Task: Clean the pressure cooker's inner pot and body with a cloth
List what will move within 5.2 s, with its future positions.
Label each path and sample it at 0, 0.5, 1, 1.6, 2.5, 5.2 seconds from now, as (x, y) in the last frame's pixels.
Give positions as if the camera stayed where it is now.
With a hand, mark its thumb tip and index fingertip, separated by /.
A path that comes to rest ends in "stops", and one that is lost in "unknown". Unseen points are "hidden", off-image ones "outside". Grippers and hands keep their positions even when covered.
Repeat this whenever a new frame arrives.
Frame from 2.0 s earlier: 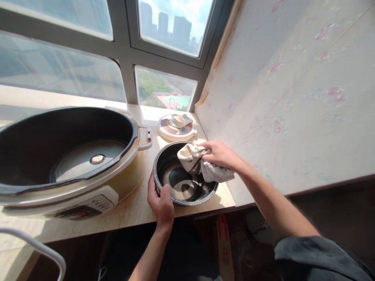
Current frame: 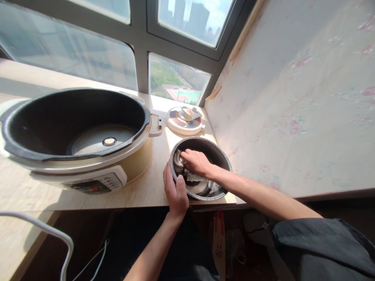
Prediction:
white patterned cloth: (193, 176) (200, 171) (187, 186) (130, 229) (159, 181) (200, 205)
gold inner pot with black interior: (201, 169) (201, 170) (199, 154) (199, 154) (202, 169) (251, 167)
left hand: (179, 175)/(173, 161) (178, 174)/(172, 159) (174, 214)/(161, 176) (137, 230)/(132, 195) (169, 183)/(158, 172) (195, 183)/(200, 189)
right hand: (184, 161)/(182, 159) (201, 162)/(193, 159) (192, 178)/(180, 161) (125, 250)/(120, 187) (221, 180)/(222, 171) (254, 184)/(247, 170)

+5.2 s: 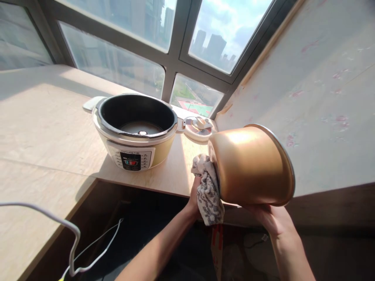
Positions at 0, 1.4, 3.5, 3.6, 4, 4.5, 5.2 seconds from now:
white patterned cloth: (208, 190) (240, 171) hidden (195, 170) (199, 184) (197, 184) (193, 188)
gold inner pot with black interior: (252, 166) (226, 147) (224, 165) (223, 161) (220, 156) (216, 155) (212, 156)
left hand: (206, 172)/(209, 179) (238, 182)/(239, 162) unknown
right hand: (254, 180)/(249, 171) (234, 191)/(236, 181) (238, 185)/(244, 186) (235, 180)/(243, 182) (230, 174)/(234, 174) (226, 171)/(229, 170) (220, 170)/(224, 167)

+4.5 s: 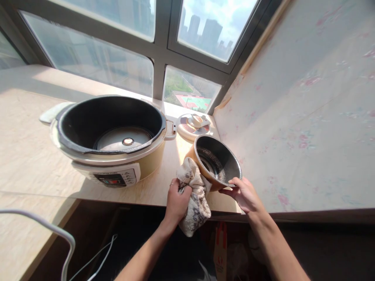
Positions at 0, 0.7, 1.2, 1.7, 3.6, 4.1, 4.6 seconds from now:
white patterned cloth: (194, 197) (190, 200) (192, 206) (200, 221) (224, 232) (203, 216) (216, 203)
gold inner pot with black interior: (214, 163) (209, 165) (207, 167) (209, 170) (211, 170) (206, 164) (204, 164)
left hand: (187, 187)/(187, 181) (184, 187)/(184, 181) (185, 191)/(184, 183) (194, 204)/(190, 193) (222, 225)/(216, 201) (194, 171)/(181, 155) (187, 174)/(183, 161)
right hand: (227, 180)/(230, 177) (220, 180)/(224, 174) (215, 180)/(223, 176) (218, 182)/(225, 178) (231, 214)/(226, 214) (214, 205)/(215, 195) (221, 194)/(222, 186)

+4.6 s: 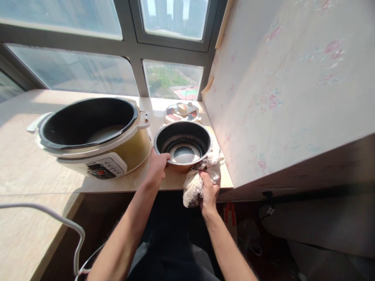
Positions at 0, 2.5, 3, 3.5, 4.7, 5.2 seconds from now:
white patterned cloth: (200, 180) (206, 195) (226, 179) (221, 179) (213, 178) (216, 180)
gold inner pot with black interior: (183, 146) hidden (181, 154) (178, 150) (181, 147) (184, 149)
right hand: (202, 171)/(207, 165) (209, 161)/(204, 168) (227, 165)/(223, 167) (220, 168)/(222, 170) (210, 162)/(213, 162) (211, 163)/(214, 161)

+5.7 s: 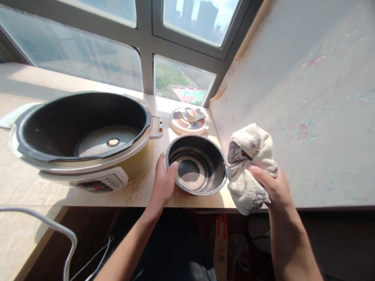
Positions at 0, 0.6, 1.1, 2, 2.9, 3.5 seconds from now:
white patterned cloth: (250, 167) (184, 167) (199, 176) (202, 184) (188, 147) (207, 175)
left hand: (174, 162)/(166, 151) (162, 156)/(169, 148) (170, 157)/(167, 151) (173, 165)/(166, 149) stops
right hand: (245, 165)/(247, 158) (180, 160)/(173, 150) (194, 176)/(185, 175) (188, 180)/(184, 181) (182, 167)/(185, 167) (198, 177)/(196, 170)

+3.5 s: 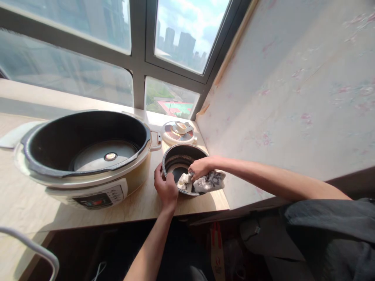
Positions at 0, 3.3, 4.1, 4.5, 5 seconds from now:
white patterned cloth: (201, 181) hidden outside (17, 110) (99, 120)
gold inner pot with black interior: (187, 169) (193, 157) stops
left hand: (169, 173)/(164, 162) (175, 192)/(170, 171) outside (23, 90)/(6, 79) (87, 128)/(96, 120)

